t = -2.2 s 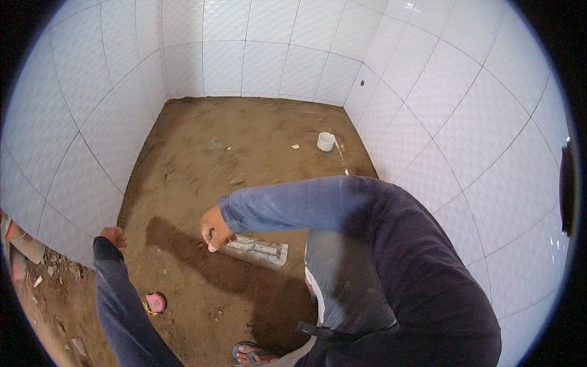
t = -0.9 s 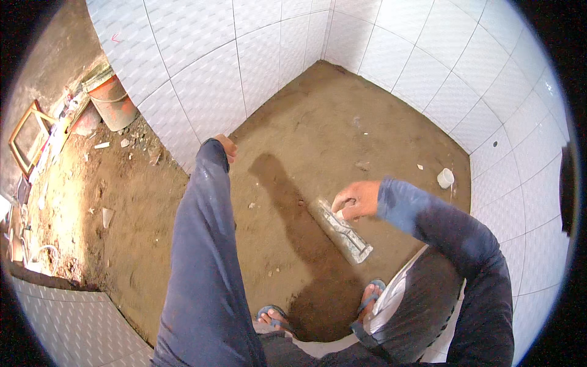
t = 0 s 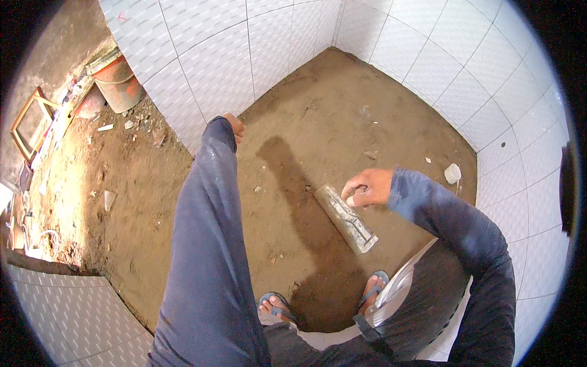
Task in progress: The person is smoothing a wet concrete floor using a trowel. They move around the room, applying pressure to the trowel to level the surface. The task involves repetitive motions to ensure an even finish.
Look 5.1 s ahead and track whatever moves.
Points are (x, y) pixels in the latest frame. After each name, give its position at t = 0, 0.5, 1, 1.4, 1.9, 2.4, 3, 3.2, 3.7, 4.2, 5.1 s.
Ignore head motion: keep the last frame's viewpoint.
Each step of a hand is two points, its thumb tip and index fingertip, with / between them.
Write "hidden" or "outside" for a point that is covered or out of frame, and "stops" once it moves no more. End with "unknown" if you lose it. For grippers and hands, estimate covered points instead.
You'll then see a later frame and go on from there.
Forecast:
rectangular metal trowel: (347, 219) (347, 219) (347, 219) (347, 219) (347, 219) (347, 219) (347, 219) (347, 219) (342, 219) (357, 110) (322, 68)
left hand: (239, 137)/(235, 135) (245, 129)/(241, 133) (248, 127)/(247, 135) (249, 125)/(248, 130) (246, 127)/(243, 132) (240, 128)/(239, 130) (327, 122)/(323, 122) (287, 135)/(285, 135) (290, 139)/(281, 132) (293, 125)/(278, 121) (294, 129)/(277, 127)
right hand: (348, 205)/(346, 201) (352, 205)/(349, 200) (353, 204)/(351, 199) (354, 203)/(350, 198) (352, 204)/(348, 200) (351, 209)/(350, 203) (370, 201)/(374, 187) (362, 221)/(366, 206) (348, 232)/(354, 224) (360, 109)/(359, 113) (328, 62)/(328, 69)

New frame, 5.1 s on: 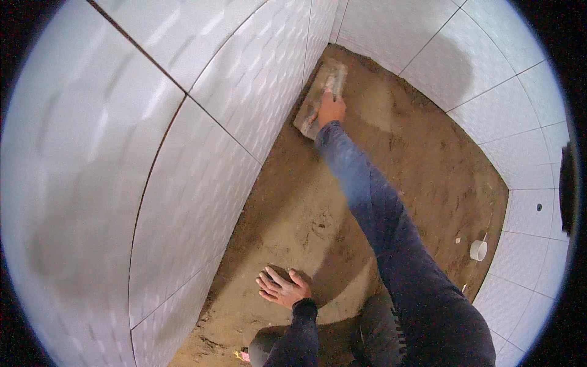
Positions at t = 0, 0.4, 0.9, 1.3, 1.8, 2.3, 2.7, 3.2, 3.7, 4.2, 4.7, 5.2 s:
rectangular metal trowel: (322, 97) (334, 83) (327, 99) (277, 184) (273, 268) (248, 301) (270, 268) (398, 161) (386, 81) (457, 138) (468, 170) (477, 193)
left hand: (291, 270)/(268, 268) (291, 272)/(269, 270) (291, 272)/(268, 270) (290, 282)/(272, 274) (278, 346)/(258, 336) (278, 345)/(258, 334) (277, 343)/(259, 333) (307, 242)/(285, 236) (305, 243)/(285, 238) (304, 244)/(282, 238) (302, 243)/(281, 237) (302, 239)/(281, 234)
right hand: (332, 87)/(332, 94) (341, 72)/(335, 78) (326, 89)/(328, 97) (276, 176)/(276, 181) (275, 267)/(276, 264) (261, 309)/(264, 291) (282, 275)/(288, 253) (398, 164)/(401, 158) (386, 80)/(395, 75) (456, 140)/(462, 134) (473, 176)/(479, 175) (486, 187)/(481, 191)

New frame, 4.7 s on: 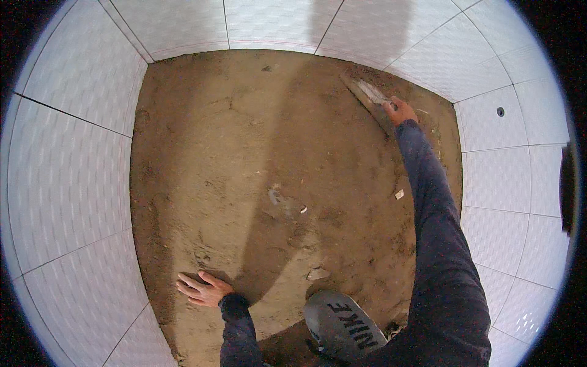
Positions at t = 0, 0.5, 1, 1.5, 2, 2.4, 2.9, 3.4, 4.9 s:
rectangular metal trowel: (372, 101) (406, 121) (358, 141) (426, 344) (413, 364) outside hidden hidden (436, 363)
left hand: (200, 272)/(180, 275) (199, 268)/(180, 271) (197, 266)/(177, 270) (223, 354)/(217, 349) outside/(234, 361) outside outside outside outside
right hand: (385, 104)/(396, 99) (414, 107)/(411, 114) (345, 123)/(356, 130) (390, 289)/(399, 278) (390, 301)/(397, 291) (398, 313)/(404, 302) (410, 322)/(413, 313) (397, 323)/(400, 313) (392, 321)/(402, 310)

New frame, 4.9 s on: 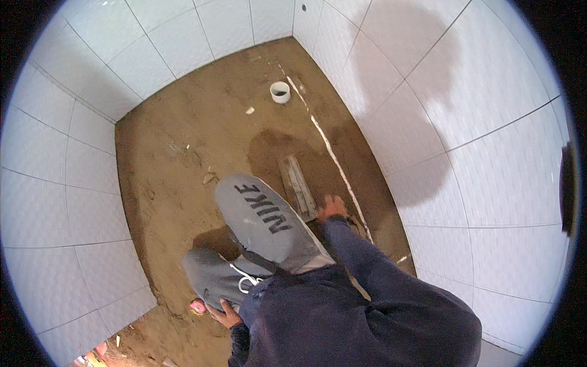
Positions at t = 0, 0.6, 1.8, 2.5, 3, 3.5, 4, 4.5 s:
crumpled brown cloth: hidden (338, 235) (194, 286) (172, 341) (135, 327) stops
left hand: (222, 300)/(206, 303) (224, 299)/(206, 303) (175, 305)/(177, 302) (158, 359)/outside (207, 282)/(198, 285) (223, 291)/(207, 285) stops
right hand: (321, 212)/(329, 199) (348, 227)/(348, 220) (260, 204)/(258, 184) (259, 198)/(254, 183) (260, 203)/(260, 185) (277, 225)/(281, 197) stops

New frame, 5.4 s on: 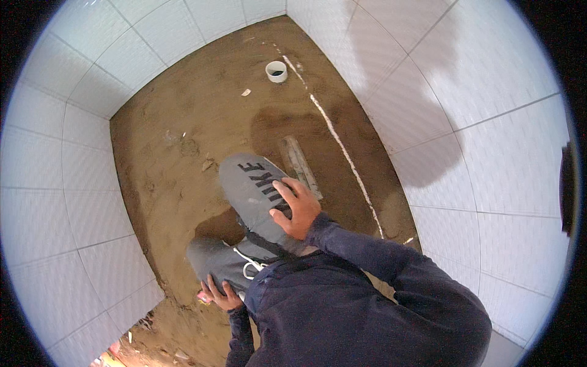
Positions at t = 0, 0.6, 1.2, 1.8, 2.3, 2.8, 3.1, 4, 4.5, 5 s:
rectangular metal trowel: (301, 169) (301, 169) (301, 169) hidden hidden (277, 149) (197, 157) (204, 183) (206, 122) (201, 143)
left hand: (224, 282)/(209, 277) (227, 281)/(211, 276) (228, 280)/(211, 276) (228, 277)/(210, 274) (198, 214)/(189, 208) (238, 248)/(227, 237) (243, 273)/(228, 256) (248, 291)/(232, 269) (245, 295)/(231, 274) (244, 289)/(230, 269)
right hand: (276, 213)/(279, 183) (278, 209)/(279, 181) (281, 204)/(279, 178) (278, 198)/(276, 175) (295, 157)/(298, 152) (270, 163)/(275, 160) (202, 152)/(209, 149) (209, 184)/(215, 173) (208, 133)/(211, 123) (209, 153)/(212, 144)

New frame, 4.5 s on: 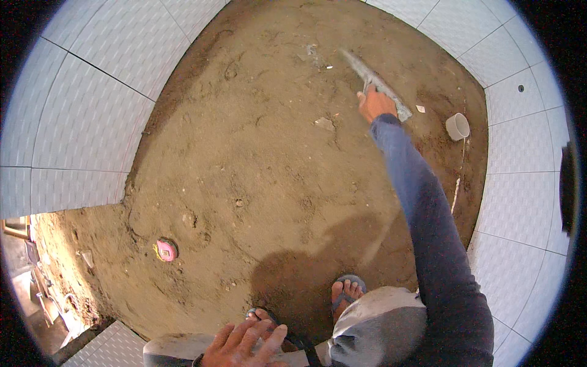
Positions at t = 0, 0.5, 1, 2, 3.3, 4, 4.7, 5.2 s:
rectangular metal trowel: (376, 85) (352, 96) (293, 125) (303, 145) (333, 121) (337, 186) (279, 156) (237, 135)
left hand: (275, 365)/(281, 329) (284, 361)/(291, 324) (294, 365)/(302, 327) outside/(315, 340) (296, 352)/(301, 320) (304, 325)/(297, 292) (274, 170)/(271, 160) (203, 149)/(201, 152)
right hand: (361, 97)/(372, 92) (345, 115)/(356, 110) (300, 152)/(309, 150) (321, 138)/(316, 152) (344, 134)/(356, 136) (340, 197)/(351, 187) (342, 81)/(343, 71) (359, 153)/(357, 136)

